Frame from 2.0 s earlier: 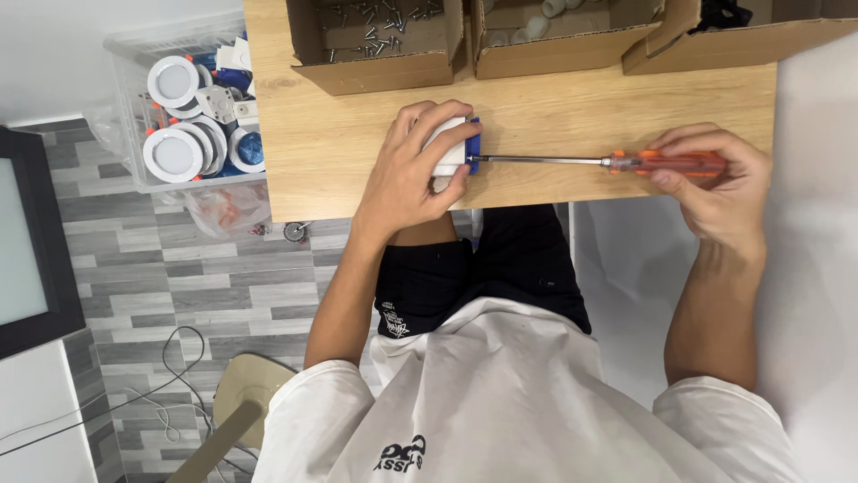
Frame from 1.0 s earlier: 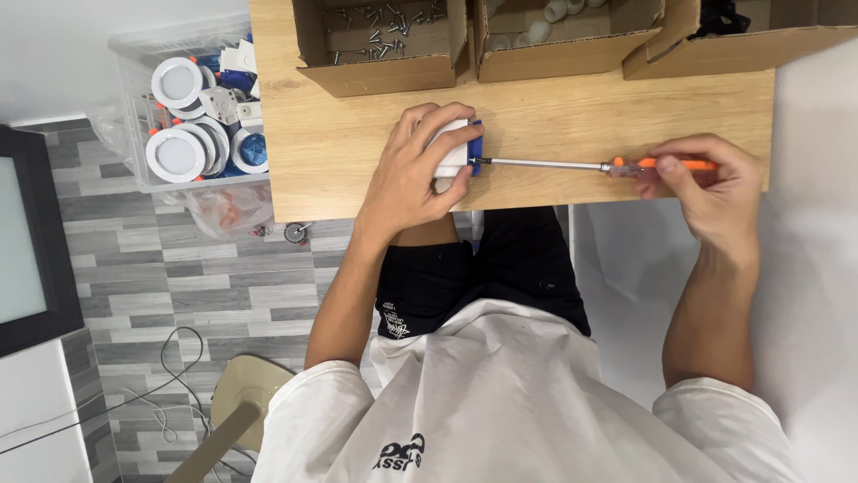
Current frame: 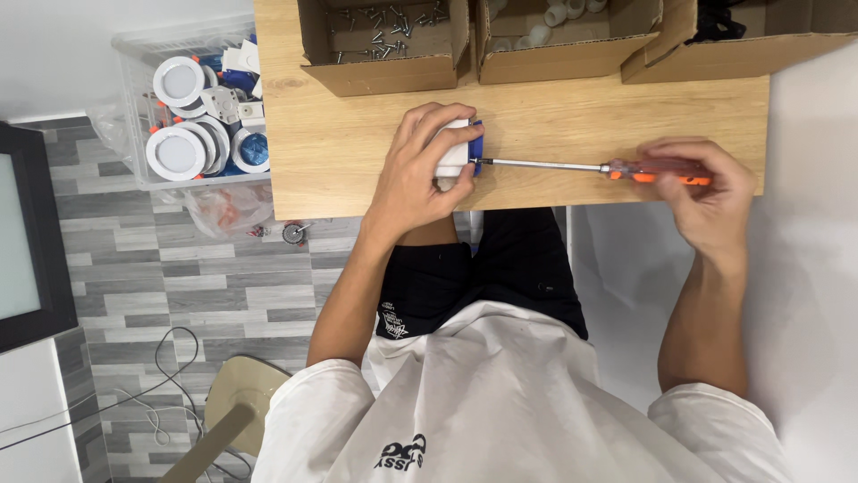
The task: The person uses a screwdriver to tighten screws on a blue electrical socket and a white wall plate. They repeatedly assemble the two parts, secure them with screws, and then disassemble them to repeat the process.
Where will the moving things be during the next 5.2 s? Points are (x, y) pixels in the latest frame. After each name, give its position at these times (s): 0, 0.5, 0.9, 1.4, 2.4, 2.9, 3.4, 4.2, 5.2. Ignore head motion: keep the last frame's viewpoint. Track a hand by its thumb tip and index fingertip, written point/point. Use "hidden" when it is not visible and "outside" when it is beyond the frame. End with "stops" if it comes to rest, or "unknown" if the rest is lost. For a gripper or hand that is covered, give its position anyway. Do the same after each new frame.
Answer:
orange-handled screwdriver: (602, 168) (601, 168) (604, 173) (619, 177) (624, 150) (618, 164) (614, 184) (611, 197) (603, 208)
white socket housing: (448, 148) (447, 149) (446, 149) (444, 142) (447, 147) (456, 156) (453, 163) (457, 172) (457, 173)
blue and black electrical socket: (476, 148) (475, 147) (474, 147) (475, 134) (477, 147) (483, 153) (483, 163) (486, 169) (491, 170)
left hand: (471, 160)/(479, 132) (468, 163)/(478, 133) (470, 160)/(477, 133) (486, 161)/(480, 163) (487, 162)/(457, 121) (502, 179)/(475, 130) (494, 197)/(472, 167) (491, 190)/(483, 171) (491, 193)/(492, 173)
right hand: (657, 168)/(656, 154) (644, 181)/(666, 157) (656, 181)/(659, 169) (686, 190)/(685, 174) (681, 187)/(684, 155) (694, 177)/(690, 166) (692, 195)/(684, 181) (688, 198)/(681, 188) (667, 195)/(649, 225)

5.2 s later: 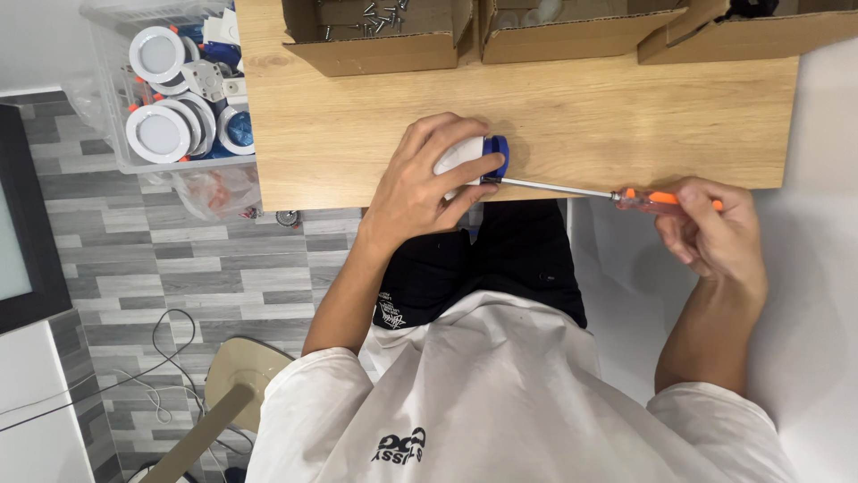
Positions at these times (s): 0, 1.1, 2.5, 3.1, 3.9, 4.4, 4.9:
right hand: (683, 184)/(661, 214) (673, 210)/(683, 183) (673, 201)/(683, 188) (669, 199)/(678, 187) (661, 211)/(686, 187) (672, 201)/(692, 178) (670, 204)/(684, 187)

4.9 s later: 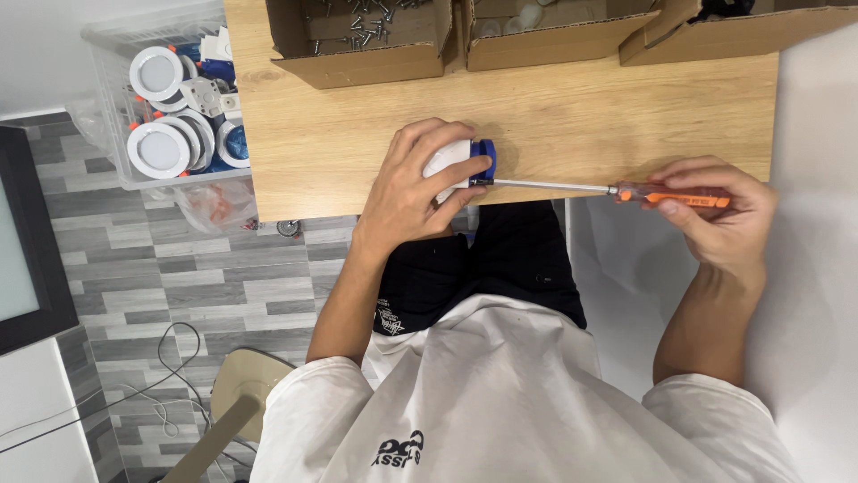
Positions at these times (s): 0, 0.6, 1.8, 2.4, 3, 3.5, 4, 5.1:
orange-handled screwdriver: (610, 190) (609, 189) (611, 190) (626, 189) (638, 192) (642, 168) (637, 190) (619, 201)
white socket housing: (448, 162) (448, 162) (447, 167) (450, 173) (445, 168) (451, 167) (457, 178) (460, 172)
small metal screw: (476, 181) (476, 183) (475, 182) (488, 181) (387, 35) hidden hidden hidden
left hand: (484, 184)/(487, 162) (484, 184)/(487, 163) (471, 180)/(481, 166) (488, 181)/(483, 182) (387, 35)/(371, 33) (490, 203)/(472, 132) (497, 204)/(481, 174) (493, 199)/(494, 177)
right hand: (659, 203)/(672, 185) (661, 197)/(670, 183) (665, 202)/(673, 181) (671, 209)/(687, 197) (689, 217)/(707, 202) (712, 189)/(719, 180) (705, 210)/(717, 192) (689, 210)/(690, 195)

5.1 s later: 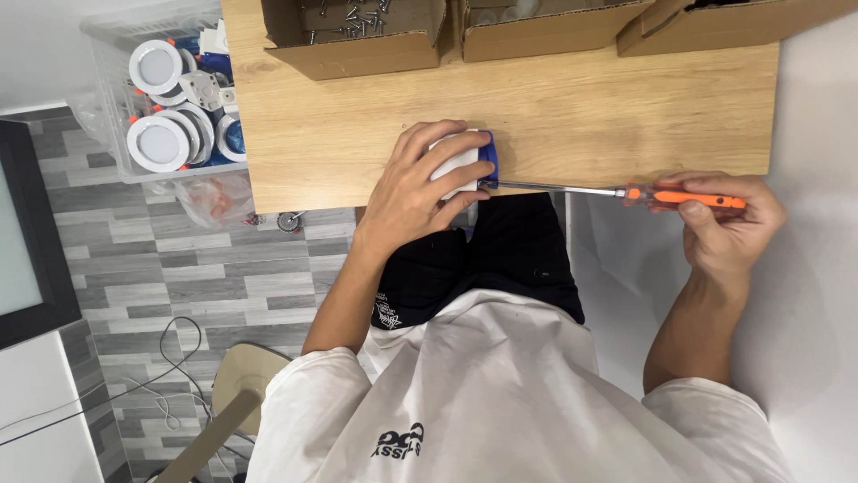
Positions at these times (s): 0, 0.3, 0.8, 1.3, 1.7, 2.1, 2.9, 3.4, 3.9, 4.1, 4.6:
right hand: (688, 202)/(689, 187) (689, 193)/(683, 186) (662, 197)/(664, 186) (681, 175)/(657, 175) (656, 206)/(674, 185) (663, 195)/(669, 178) (663, 201)/(676, 181) (664, 195)/(663, 181) (675, 181)/(656, 185) (666, 198)/(667, 181) (671, 181)/(669, 177)

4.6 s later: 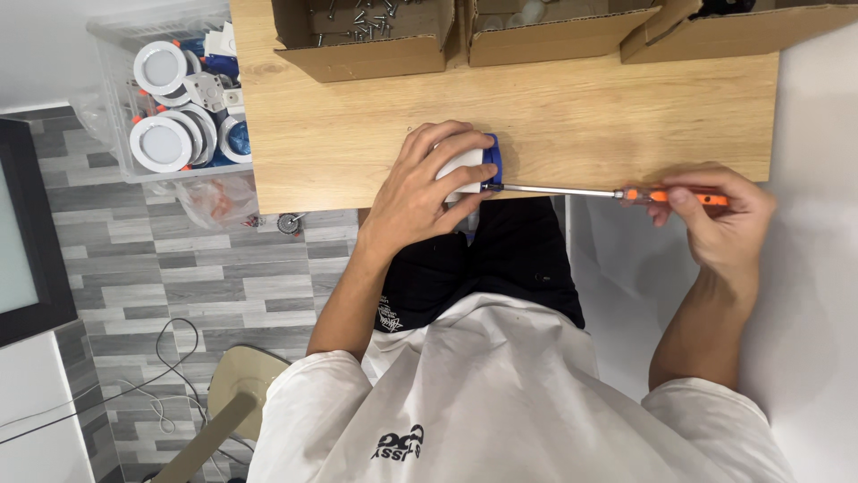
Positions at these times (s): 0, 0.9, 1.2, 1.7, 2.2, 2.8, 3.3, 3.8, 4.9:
orange-handled screwdriver: (615, 193) (616, 190) (617, 195) (615, 193) (621, 192) (643, 195) (635, 132) (600, 104) (609, 102)
white socket housing: (460, 165) (460, 165) (461, 165) (460, 165) (460, 165) (455, 162) (466, 160) (466, 160) (479, 149)
blue and black electrical socket: (493, 160) (492, 159) (493, 160) (492, 160) (492, 160) (486, 156) (500, 161) (500, 161) (480, 144)
small metal screw: (487, 186) (487, 186) (486, 187) (486, 187) (486, 187) (494, 186) (385, 1) hidden hidden
left hand: (490, 189)/(492, 171) (485, 189)/(490, 172) (482, 189)/(489, 174) (480, 184)/(489, 173) (483, 181)/(488, 174) (493, 187)/(492, 187) outside/(373, 5) (520, 168)/(503, 119) (494, 178)/(503, 114)
right hand: (671, 186)/(669, 183) (663, 210)/(683, 192) (676, 186)/(669, 181) (677, 187)/(664, 174) (669, 203)/(679, 194) (689, 217)/(710, 220) (669, 153)/(685, 151) (633, 123)/(640, 114) (479, 178)/(497, 102)

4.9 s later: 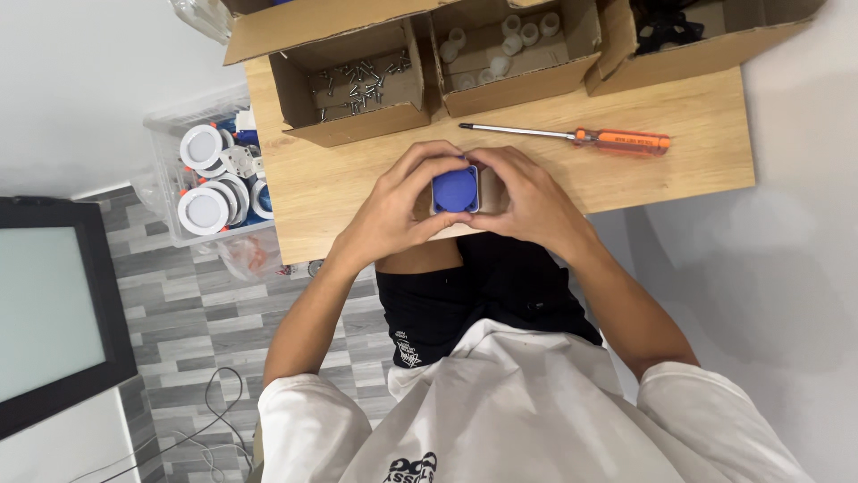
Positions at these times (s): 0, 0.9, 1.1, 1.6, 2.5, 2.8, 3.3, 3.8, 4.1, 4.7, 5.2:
orange-handled screwdriver: (568, 136) (568, 136) (568, 136) (568, 136) (568, 136) (568, 136) (561, 136) (671, 24) outside outside outside
blue and black electrical socket: (454, 189) (386, 208) (402, 220) (449, 239) (241, 104) outside outside outside outside outside outside
black rubber gasket: hidden (384, 215) (399, 224) (453, 249) (706, 3) hidden hidden hidden hidden hidden hidden
left hand: (469, 218)/(467, 164) (338, 214)/(382, 167) (365, 216)/(404, 182) (414, 256)/(439, 209) (141, 81)/(229, 41) outside outside (334, 25)/outside outside outside outside
right hand: (462, 217)/(466, 151) (462, 227)/(469, 156) (472, 223)/(480, 171) (473, 237)/(468, 229) (766, 5)/(767, 1) (702, 53)/(687, 57) (539, 142)/(532, 132) (676, 14)/outside outside/(577, 19) outside outside

